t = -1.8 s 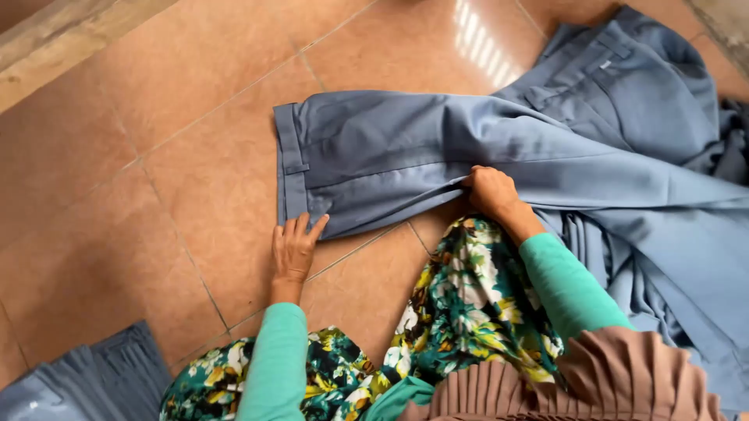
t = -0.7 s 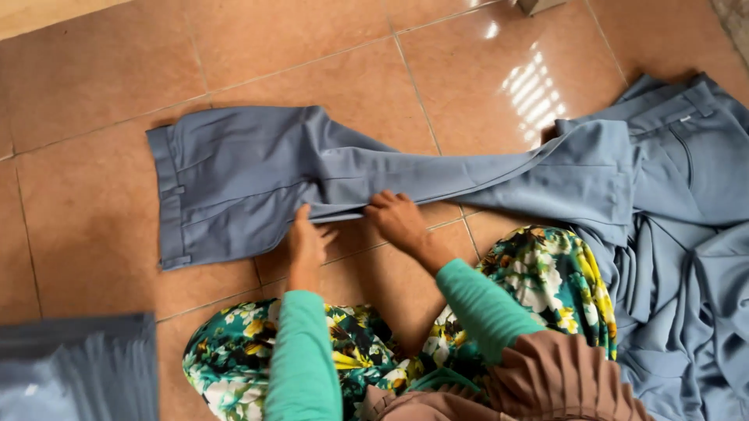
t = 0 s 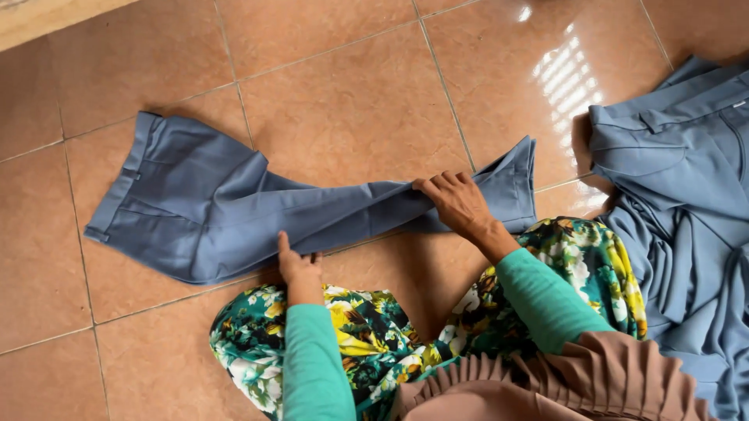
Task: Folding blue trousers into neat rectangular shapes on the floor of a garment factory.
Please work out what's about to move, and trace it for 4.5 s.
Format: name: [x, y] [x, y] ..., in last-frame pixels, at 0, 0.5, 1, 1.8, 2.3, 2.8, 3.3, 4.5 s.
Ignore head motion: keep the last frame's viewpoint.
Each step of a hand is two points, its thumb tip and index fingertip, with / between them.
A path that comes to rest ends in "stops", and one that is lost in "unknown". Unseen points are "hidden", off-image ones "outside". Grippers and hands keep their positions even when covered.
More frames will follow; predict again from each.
blue trousers: [298, 213] [294, 153] [325, 177] [335, 168] [322, 178] [330, 182] [357, 178] [336, 179]
left hand: [273, 227]/[283, 245] [167, 157]/[191, 160] [287, 230]/[303, 249] [331, 215]/[332, 211] [324, 231]/[324, 228] [329, 241]/[332, 238] [380, 212]/[373, 193] [334, 209]/[328, 212]
right hand: [437, 190]/[419, 180] [506, 92]/[491, 91] [527, 209]/[505, 192] [530, 158]/[541, 154] [519, 197]/[524, 182] [515, 187]/[541, 175] [553, 168]/[557, 157] [451, 177]/[463, 154]

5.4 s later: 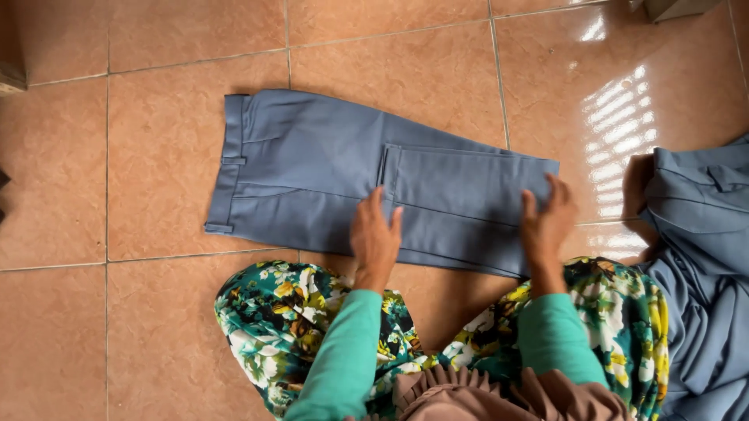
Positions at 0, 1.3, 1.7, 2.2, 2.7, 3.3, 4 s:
blue trousers: [380, 185] [440, 186] [455, 186] [432, 197] [423, 194] stops
left hand: [398, 209]/[381, 190] [456, 238]/[452, 210] [417, 208]/[428, 199] [364, 224]/[346, 205] [388, 212]/[372, 190] [384, 218]/[370, 193] [383, 221]/[368, 199]
right hand: [521, 194]/[544, 175] [605, 208]/[615, 162] [431, 209]/[450, 152] [485, 214]/[491, 190] [425, 208]/[431, 182] [448, 163]/[456, 137] [482, 174]/[498, 148]

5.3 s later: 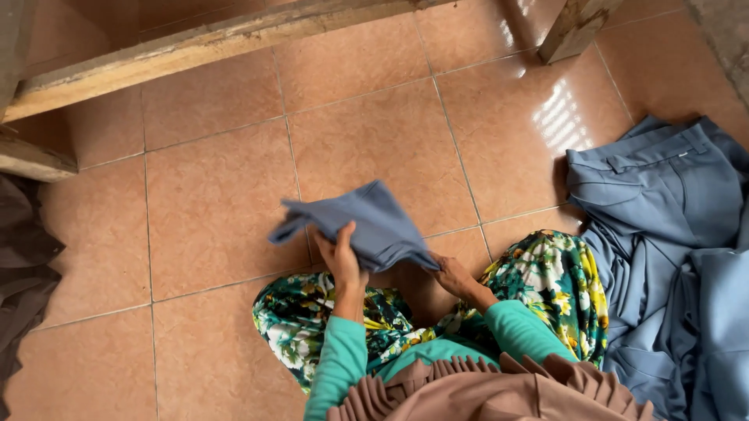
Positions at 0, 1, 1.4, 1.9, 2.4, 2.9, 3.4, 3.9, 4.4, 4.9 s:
blue trousers: [360, 228] [403, 225] [392, 231] [118, 307] [193, 316] [200, 330] [191, 319] stops
left hand: [357, 212]/[318, 217] [414, 274]/[404, 277] [384, 264]/[367, 253] [169, 346]/[151, 340] [252, 378]/[235, 389] [263, 385]/[240, 404] [230, 281]/[207, 279] [299, 228]/[284, 221] [386, 202]/[372, 189] [509, 225]/[501, 207]
right hand: [431, 270]/[419, 255] [448, 262]/[445, 263] [479, 197]/[483, 206] [225, 187]/[229, 168] [262, 255]/[270, 238] [254, 268]/[258, 248] [278, 243]/[273, 217] [333, 221]/[333, 193] [419, 209]/[431, 184] [537, 232]/[556, 216]

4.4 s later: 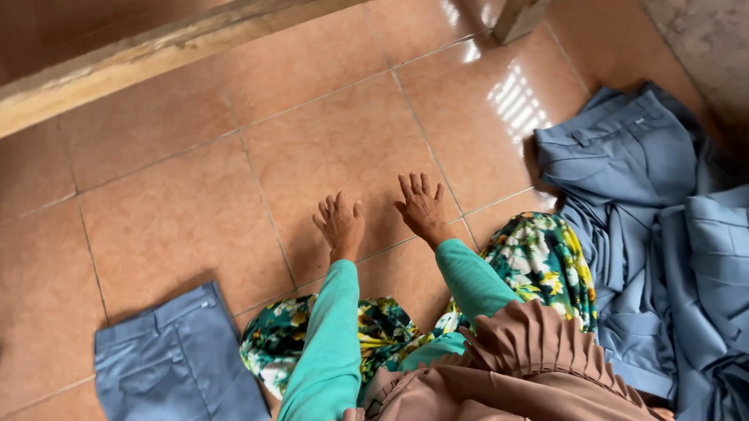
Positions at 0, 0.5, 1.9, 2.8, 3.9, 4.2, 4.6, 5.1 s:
blue trousers: [720, 257] [720, 257] [698, 255] [702, 242] [588, 235] [592, 140] [434, 184] [360, 220]
left hand: [359, 202]/[343, 192] [488, 204]/[477, 187] [541, 142]/[538, 144] [564, 197]/[578, 172] [451, 113]/[464, 91] [349, 80]/[358, 51] [246, 232]/[248, 227] [224, 289]/[215, 292]
right hand: [395, 203]/[402, 175] [516, 206]/[531, 187] [583, 193]/[610, 157] [648, 146]/[628, 124] [620, 224]/[629, 217] [662, 108]/[655, 101] [465, 200]/[464, 198] [372, 241]/[374, 245]

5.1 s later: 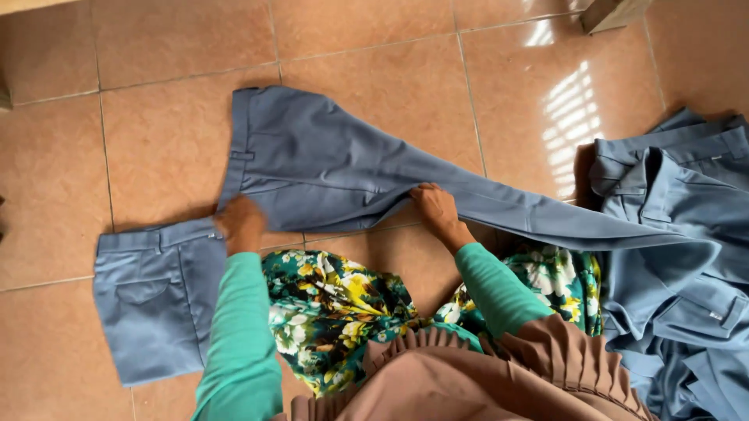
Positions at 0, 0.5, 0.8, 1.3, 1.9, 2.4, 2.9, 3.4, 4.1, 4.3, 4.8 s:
blue trousers: [404, 175] [403, 173] [369, 171] [371, 147] [369, 163] [372, 164] [373, 169] [370, 168] [396, 173] [433, 174] [391, 164]
left hand: [258, 208]/[248, 210] [348, 161]/[355, 176] [253, 125]/[278, 138] [166, 165]/[192, 166] [365, 220]/[368, 211] [366, 225]/[365, 219] [371, 224]/[368, 220] [367, 225]/[363, 223] [413, 211]/[404, 194] [481, 224]/[473, 203] [366, 176]/[383, 177]
right hand: [414, 198]/[414, 203] [448, 208]/[444, 210] [553, 187]/[543, 185] [533, 185]/[517, 183] [508, 204]/[521, 189] [522, 204]/[527, 187] [509, 207]/[527, 198] [503, 208]/[524, 202] [549, 191]/[560, 169] [610, 182]/[614, 133] [440, 173]/[450, 134]

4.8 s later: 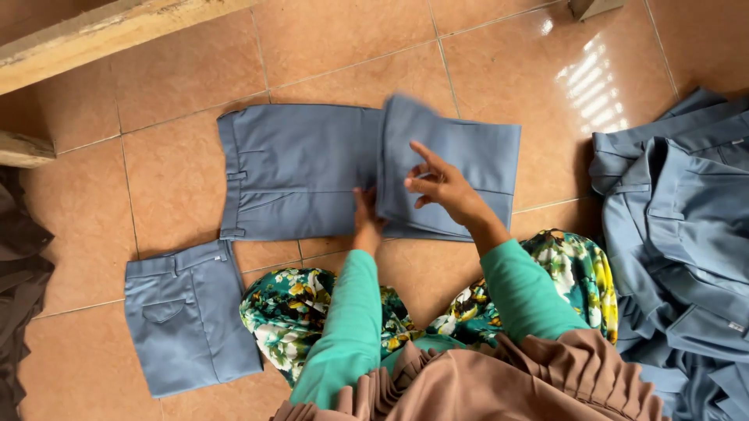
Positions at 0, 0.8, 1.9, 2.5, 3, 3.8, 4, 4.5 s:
blue trousers: [374, 173] [400, 172] [402, 181] [393, 178] [391, 174] [396, 175] [396, 178] [401, 188]
left hand: [355, 185]/[376, 184] [399, 215]/[393, 200] [358, 215]/[333, 194] [356, 215]/[347, 192] [358, 213]/[348, 191] [358, 213]/[333, 192] [365, 217]/[330, 208] [365, 215]/[352, 221]
right hand: [412, 181]/[423, 141] [524, 179]/[533, 150] [446, 217]/[447, 198] [442, 148]/[456, 127] [434, 140]/[444, 117] [440, 203]/[453, 180] [440, 201]/[452, 174] [439, 251]/[438, 203]

